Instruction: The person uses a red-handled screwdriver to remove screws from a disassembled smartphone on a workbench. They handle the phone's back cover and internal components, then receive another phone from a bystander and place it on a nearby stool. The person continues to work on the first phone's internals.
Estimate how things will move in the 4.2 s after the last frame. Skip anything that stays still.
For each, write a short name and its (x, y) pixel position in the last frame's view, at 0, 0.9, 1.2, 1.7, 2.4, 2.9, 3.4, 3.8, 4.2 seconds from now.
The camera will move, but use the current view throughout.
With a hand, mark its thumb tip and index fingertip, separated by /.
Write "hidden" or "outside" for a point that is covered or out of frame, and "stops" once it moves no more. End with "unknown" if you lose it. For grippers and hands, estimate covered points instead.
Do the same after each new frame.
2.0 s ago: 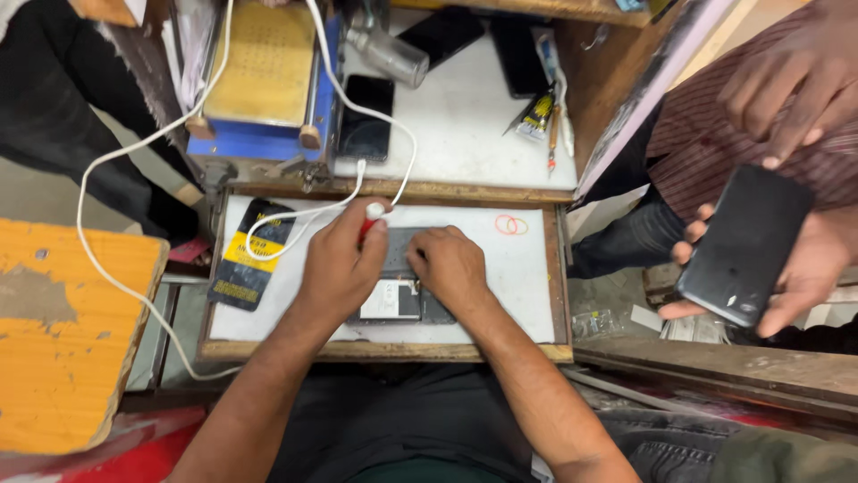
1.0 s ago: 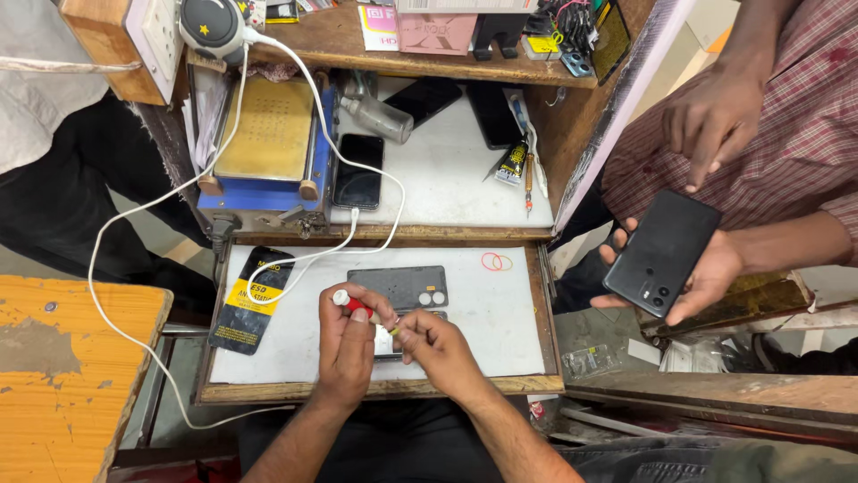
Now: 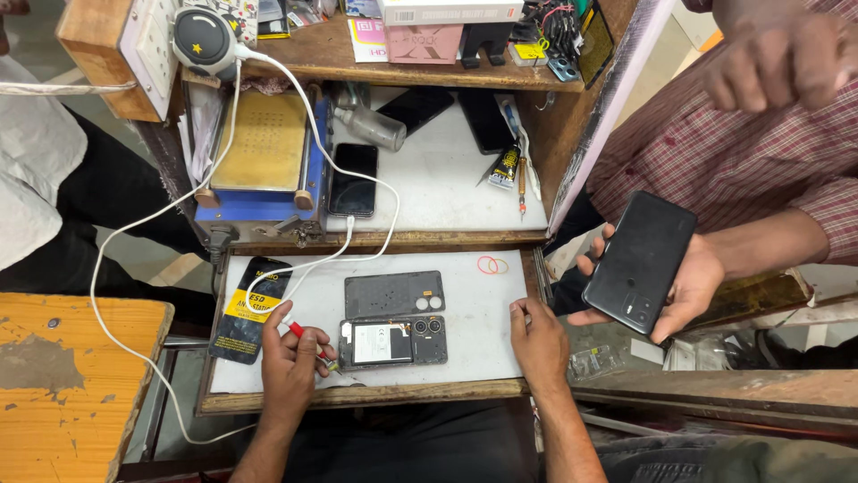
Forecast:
red-handled screwdriver: (303, 338) (303, 340) (305, 340) (305, 340) (303, 341) (306, 340) (309, 339) (328, 333) (320, 334)
left hand: (310, 331)/(292, 302) (310, 336)/(292, 310) (312, 336)/(292, 308) (313, 338)/(293, 310) (313, 339)/(293, 309) (315, 339)/(293, 310) (324, 343)/(290, 311) (340, 339)/(308, 307) (337, 338)/(301, 310)
right hand: (512, 307)/(517, 308) (642, 278)/(719, 249) (606, 308)/(621, 310) (539, 295)/(553, 282) (615, 255)/(664, 226) (630, 260)/(684, 226) (468, 324)/(466, 314) (472, 313)/(474, 292) (596, 291)/(644, 258)

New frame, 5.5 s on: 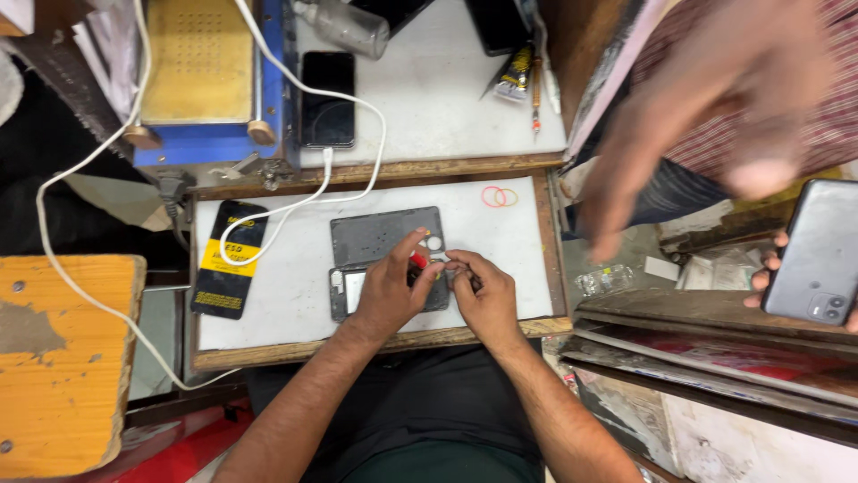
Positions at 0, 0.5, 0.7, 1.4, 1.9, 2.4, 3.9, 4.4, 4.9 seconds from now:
red-handled screwdriver: (420, 260) hidden hidden hidden hidden (429, 269) (386, 275) hidden hidden
left hand: (439, 269)/(418, 230) (451, 285)/(456, 262) (448, 282)/(443, 273) (449, 271)/(443, 257) (447, 270)/(434, 257) (442, 267)/(436, 224) (402, 281)/(384, 241) (413, 291)/(436, 274) (411, 293)/(428, 271)
right hand: (460, 272)/(452, 254) (587, 240)/(599, 213) (643, 232)/(664, 212) (544, 242)/(585, 206) (448, 285)/(449, 271) (451, 285)/(449, 265) (472, 247)/(462, 233) (465, 251)/(452, 236) (420, 301)/(421, 280)

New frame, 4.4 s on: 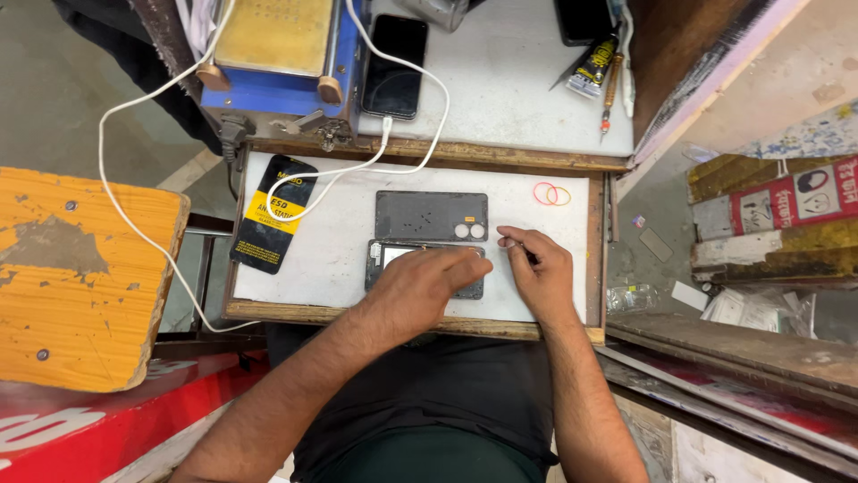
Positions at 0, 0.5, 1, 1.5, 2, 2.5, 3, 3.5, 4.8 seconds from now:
red-handled screwdriver: hidden hidden hidden (414, 241) (375, 216) (426, 238) (450, 232) hidden (459, 223)
left hand: (458, 276)/(486, 262) (455, 277)/(478, 259) (457, 283)/(480, 263) (431, 243)/(412, 210) (393, 216)/(362, 187) (442, 245)/(429, 209) (464, 241)/(456, 205) (483, 245)/(492, 228) (474, 231)/(463, 200)
right hand: (511, 244)/(501, 227) (458, 287)/(462, 266) (460, 286)/(467, 258) (469, 279)/(470, 250) (423, 233)/(422, 223) (505, 237)/(505, 224) (497, 256)/(496, 245) (496, 257)/(495, 247) (486, 263)/(487, 251)

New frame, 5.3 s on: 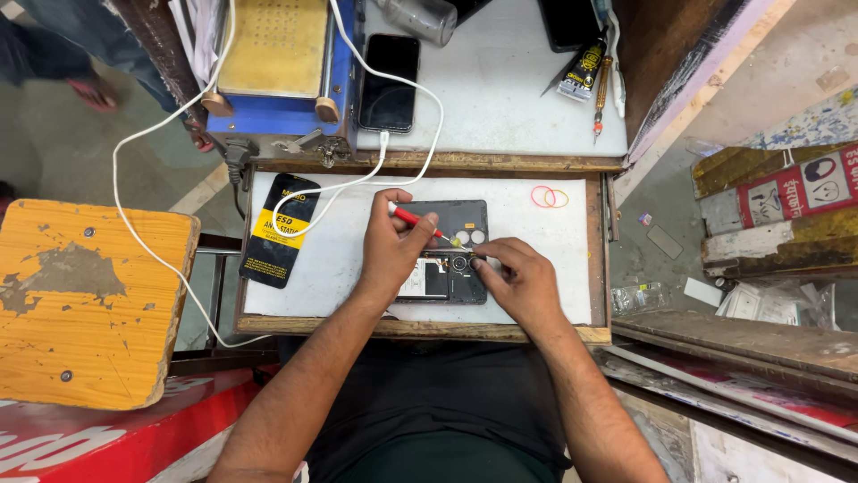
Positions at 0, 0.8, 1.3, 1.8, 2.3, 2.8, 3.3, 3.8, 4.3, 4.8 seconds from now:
red-handled screwdriver: (420, 224) (358, 219) (360, 237) (332, 249) (285, 256) (385, 246) (471, 241) (344, 220) (356, 242) (356, 242)
left hand: (432, 218)/(411, 201) (375, 211)/(350, 190) (380, 233)/(349, 209) (350, 242)/(313, 211) (299, 242)/(258, 213) (401, 248)/(368, 207) (481, 251)/(473, 210) (357, 230)/(332, 190) (85, 289)/(98, 287) (8, 322)/(40, 290)
right hand: (476, 265)/(476, 250) (441, 234)/(443, 226) (424, 249)/(427, 244) (426, 233)/(434, 235) (535, 241)/(531, 231) (506, 255)/(503, 243) (504, 258)/(502, 248) stops

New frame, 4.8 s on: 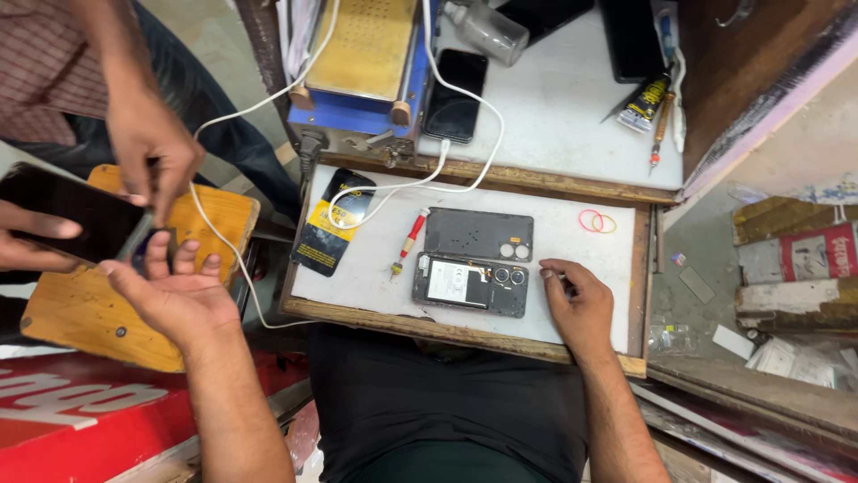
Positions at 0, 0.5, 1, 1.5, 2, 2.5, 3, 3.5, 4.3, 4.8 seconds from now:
black smartphone with translucent case: (75, 217) (242, 251) (437, 305) (424, 297) (464, 304) (486, 280) (488, 293) (484, 299) (518, 305) (517, 313)
left hand: (99, 271)/(123, 247) (257, 292)/(254, 264) (430, 284)/(415, 271) (401, 258)/(401, 244) (480, 292)/(449, 238) (485, 324)/(459, 249) (490, 342)/(457, 252) (476, 317)/(462, 253) (404, 211)/(401, 197) (371, 149)/(364, 149)
right hand: (545, 272)/(545, 262) (542, 278)/(538, 266) (501, 322)/(479, 298) (469, 339)/(450, 314) (510, 280)/(483, 274) (529, 281)/(506, 265) (530, 287)/(504, 277) (526, 275)/(519, 252) (550, 271)/(522, 263) (551, 270)/(519, 270)

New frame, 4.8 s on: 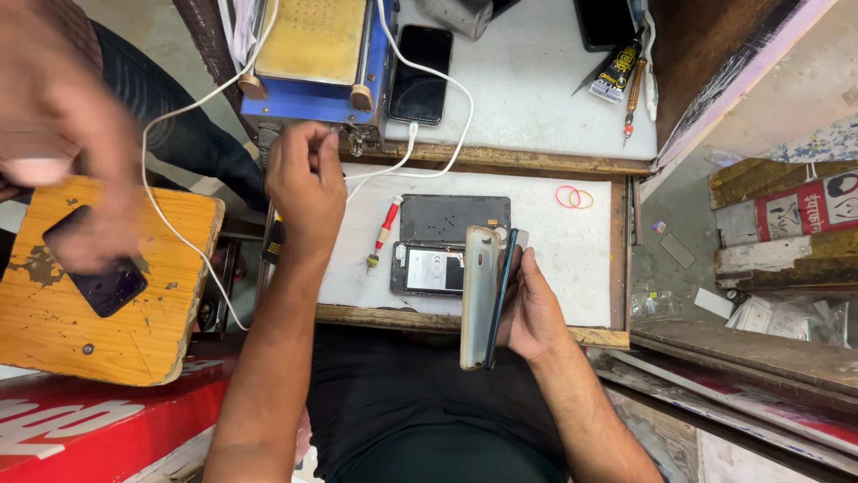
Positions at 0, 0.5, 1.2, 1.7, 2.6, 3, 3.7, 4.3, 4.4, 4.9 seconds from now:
black smartphone with translucent case: (497, 298) (495, 299) (496, 301) (492, 300) (487, 297) (466, 287) (318, 277) (136, 245) (137, 243) (130, 247)
left hand: (332, 138)/(323, 138) (476, 273)/(477, 249) (486, 272)/(483, 248) (484, 270)/(481, 246) (437, 233)/(437, 217) (372, 198)/(354, 188) (314, 286)/(319, 276) (114, 214)/(115, 213) (125, 214)/(105, 234) (159, 248)/(82, 247)
right hand: (529, 251)/(497, 254) (530, 252)/(490, 253) (530, 254)/(486, 254) (529, 254)/(484, 253) (518, 251)/(481, 254) (494, 246)/(466, 244) (351, 257)/(331, 245) (403, 377)/(365, 380) (395, 413)/(353, 418) (365, 460)/(343, 460)

